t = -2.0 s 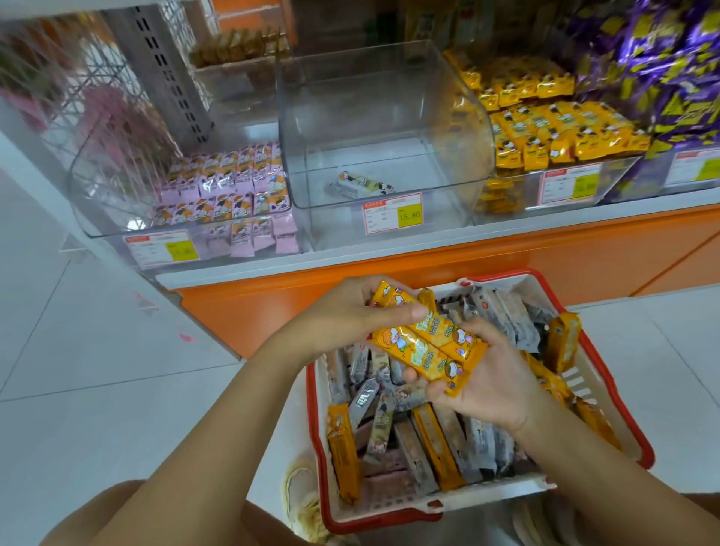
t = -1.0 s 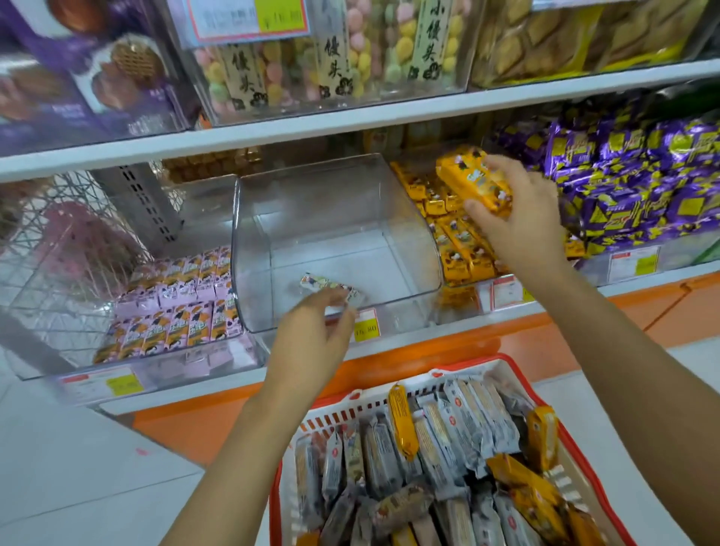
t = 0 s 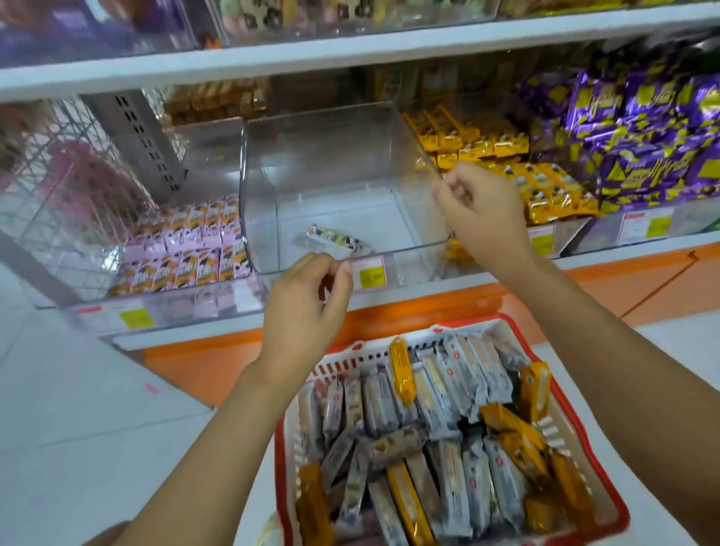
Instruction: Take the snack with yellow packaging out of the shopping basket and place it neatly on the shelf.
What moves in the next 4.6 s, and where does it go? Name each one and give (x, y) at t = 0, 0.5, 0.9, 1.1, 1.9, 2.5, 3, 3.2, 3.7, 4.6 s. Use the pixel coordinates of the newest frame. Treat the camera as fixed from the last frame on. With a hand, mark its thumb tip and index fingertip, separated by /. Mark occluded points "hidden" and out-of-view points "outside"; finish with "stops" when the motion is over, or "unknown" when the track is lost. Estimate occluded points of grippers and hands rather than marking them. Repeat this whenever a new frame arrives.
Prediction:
yellow snack pack: (314, 503) (314, 503) (313, 543) outside (350, 427) (351, 385) (506, 185) (507, 126) (473, 113) (487, 128)
yellow snack pack: hidden hidden hidden hidden (381, 401) (384, 367) (533, 177) (532, 120) (523, 122) (507, 126)
left hand: (344, 262)/(341, 288) (320, 469)/(312, 457) (317, 536)/(316, 459) outside/(318, 495) (357, 410)/(361, 397) (360, 379)/(361, 359) (346, 294)/(331, 258) (359, 285)/(345, 249) (371, 275)/(360, 259) (426, 443)/(422, 429)
right hand: (438, 184)/(448, 205) (389, 360)/(399, 352) (381, 371)/(410, 332) (389, 372)/(411, 333) (378, 407)/(363, 379) (360, 418)/(386, 350) (512, 200)/(546, 164) (515, 133)/(538, 105) (473, 107)/(476, 109) (490, 386)/(492, 375)

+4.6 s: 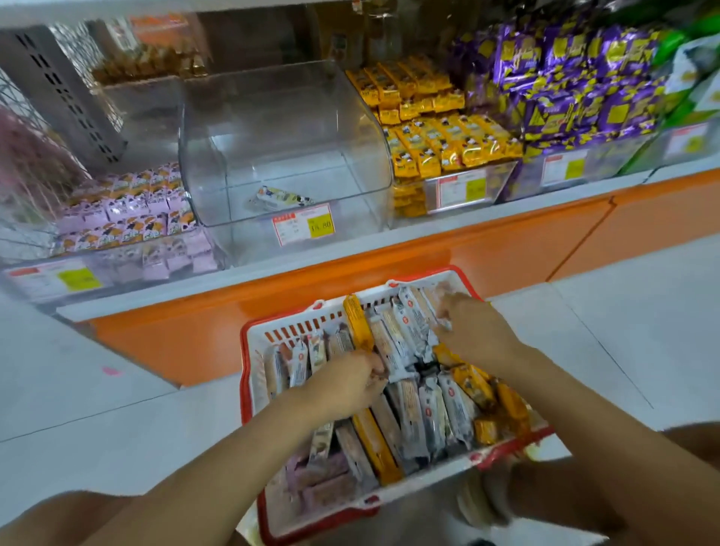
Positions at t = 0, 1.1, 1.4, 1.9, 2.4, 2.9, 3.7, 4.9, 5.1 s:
yellow snack pack: hidden (372, 312) (348, 281) (355, 319) (355, 293) (432, 139) (395, 129) stops
yellow snack pack: hidden (394, 338) (418, 325) (438, 295) (381, 284) (458, 132) (420, 124) stops
yellow snack pack: (376, 446) (376, 446) (376, 446) (376, 446) (376, 446) (376, 446) (376, 446) (366, 421) (398, 370)
left hand: (383, 379)/(381, 370) (382, 301)/(384, 310) (345, 277)/(347, 272) (356, 287)/(365, 288) (372, 276)/(388, 252) (335, 221)/(326, 181) (334, 239)/(322, 185) (306, 370)/(291, 388) (346, 325)/(344, 336)
right hand: (438, 322)/(440, 314) (391, 354)/(380, 286) (427, 339)/(422, 294) (444, 309)/(442, 286) (357, 323)/(378, 272) (438, 161)/(465, 101) (379, 134)/(403, 103) (356, 409)/(363, 400) (396, 353)/(381, 356)

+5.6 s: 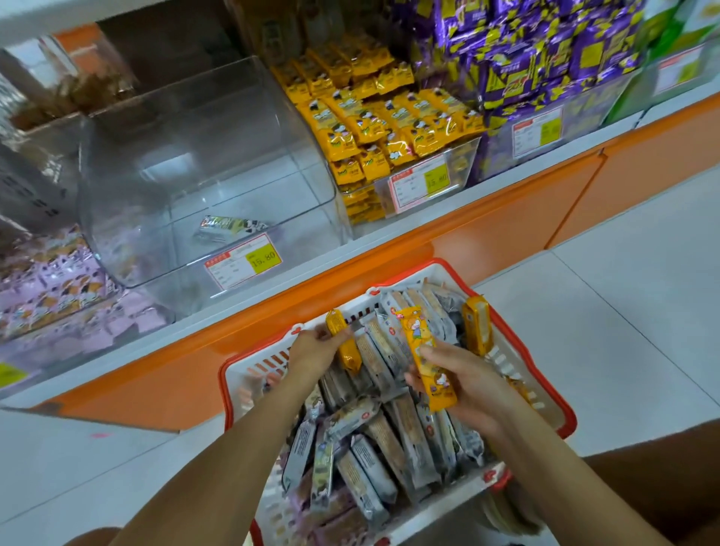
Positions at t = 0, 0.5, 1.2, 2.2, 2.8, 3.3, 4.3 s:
yellow snack pack: (426, 357) (441, 310) (410, 223) (407, 106) stops
yellow snack pack: (343, 341) (378, 314) (379, 233) (382, 116) stops
yellow snack pack: (497, 444) (497, 444) (497, 444) (497, 444) hidden hidden (391, 317)
yellow snack pack: (518, 411) (518, 411) (518, 411) (518, 411) hidden hidden (412, 294)
left hand: (353, 324)/(339, 329) (378, 318)/(389, 306) (364, 268)/(369, 235) (326, 284)/(313, 232) (401, 446)/(406, 393) (401, 441)/(401, 397) (378, 314)/(399, 307)
right hand: (412, 346)/(400, 343) (451, 298)/(440, 285) (380, 261)/(410, 176) (458, 104)/(448, 114) (468, 446)/(496, 392) (494, 433)/(508, 412) (398, 365)/(394, 312)

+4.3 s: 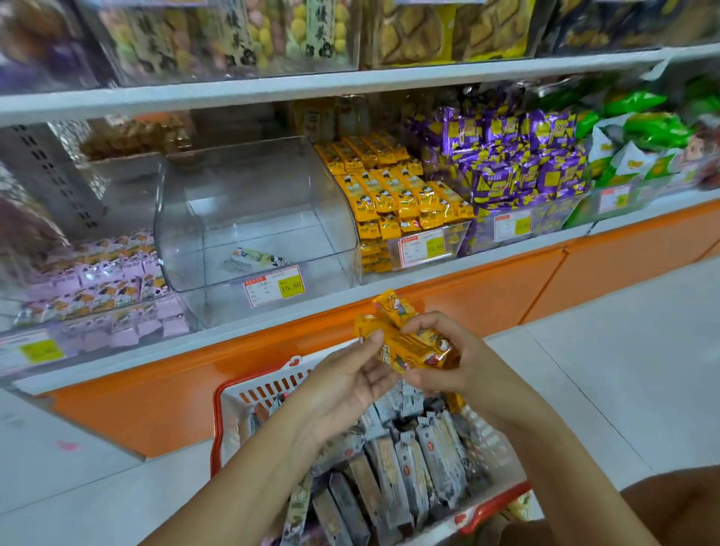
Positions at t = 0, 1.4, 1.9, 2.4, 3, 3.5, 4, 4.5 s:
yellow snack pack: (394, 343) (343, 325) (354, 322) (367, 318) (432, 168) (433, 181) stops
yellow snack pack: (414, 324) (404, 284) (408, 352) (392, 342) (449, 162) (450, 178) stops
yellow snack pack: (453, 400) (453, 400) (453, 400) (453, 400) (453, 400) (453, 400) (455, 381) (464, 357)
left hand: (385, 339)/(399, 339) (348, 289)/(363, 302) unknown
right hand: (399, 377)/(399, 337) (412, 283)/(407, 272) (426, 358)/(402, 332) (408, 351)/(372, 293) (435, 168)/(454, 144) (440, 177)/(442, 172) (457, 382)/(437, 349) (456, 366)/(453, 336)

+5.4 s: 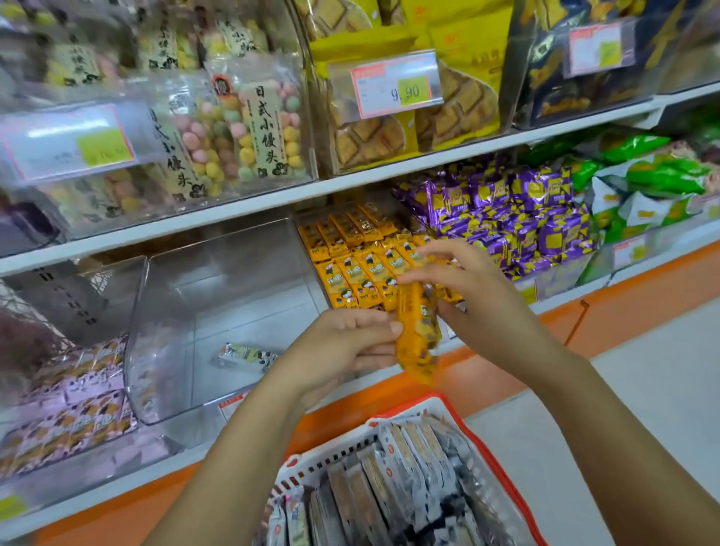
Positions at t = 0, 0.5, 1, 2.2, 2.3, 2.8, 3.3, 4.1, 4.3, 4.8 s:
yellow snack pack: (415, 329) (414, 293) (376, 281) (329, 403) (333, 413) (339, 398) (331, 318) (379, 203) (373, 198) (361, 219)
white snack pack: hidden hidden hidden (419, 415) (407, 409) (382, 381) (366, 289) (313, 281) (308, 287) (308, 293)
left hand: (406, 329)/(413, 328) (396, 282)/(400, 287) (376, 278)/(369, 282) (335, 368)/(345, 383) (335, 386)/(342, 398) (340, 374)/(354, 370) (363, 318)/(379, 316) (313, 271)/(324, 275) (306, 277)/(318, 281) (306, 284)/(320, 287)
right hand: (440, 301)/(402, 279) (415, 264)/(380, 252) (390, 324)/(385, 280) (408, 430)/(414, 442) (403, 421)/(403, 436) (374, 411)/(385, 378) (364, 338)/(386, 282) (406, 203)/(415, 204) (400, 198)/(405, 192) (374, 206)/(376, 201)

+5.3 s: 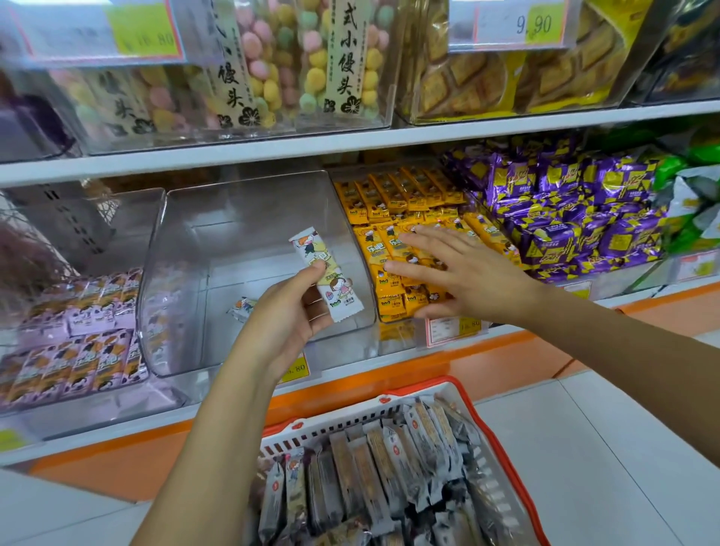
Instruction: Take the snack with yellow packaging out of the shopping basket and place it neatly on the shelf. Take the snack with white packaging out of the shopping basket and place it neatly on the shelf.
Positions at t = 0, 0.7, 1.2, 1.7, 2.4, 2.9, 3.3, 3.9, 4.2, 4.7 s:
white snack pack: (326, 274) (280, 286) (261, 268) (253, 298) (225, 273) (230, 283) stops
white snack pack: (243, 308) (243, 308) (243, 308) (262, 320) (207, 279) (210, 285) stops
white snack pack: (336, 544) (336, 544) (336, 544) (336, 544) (336, 544) (336, 544) (336, 544) outside outside (325, 538)
left hand: (325, 265)/(339, 265) (284, 283)/(299, 284) (206, 269)/(212, 283) (163, 312)/(139, 332) (167, 310)/(135, 331) (202, 498)/(179, 531) outside outside outside outside
right hand: (413, 309)/(388, 256) (374, 305)/(362, 253) (264, 287)/(283, 284) (240, 308)/(277, 307) (208, 288)/(221, 290) (248, 403)/(272, 424) outside/(327, 521) outside outside/(328, 523) outside/(335, 513)

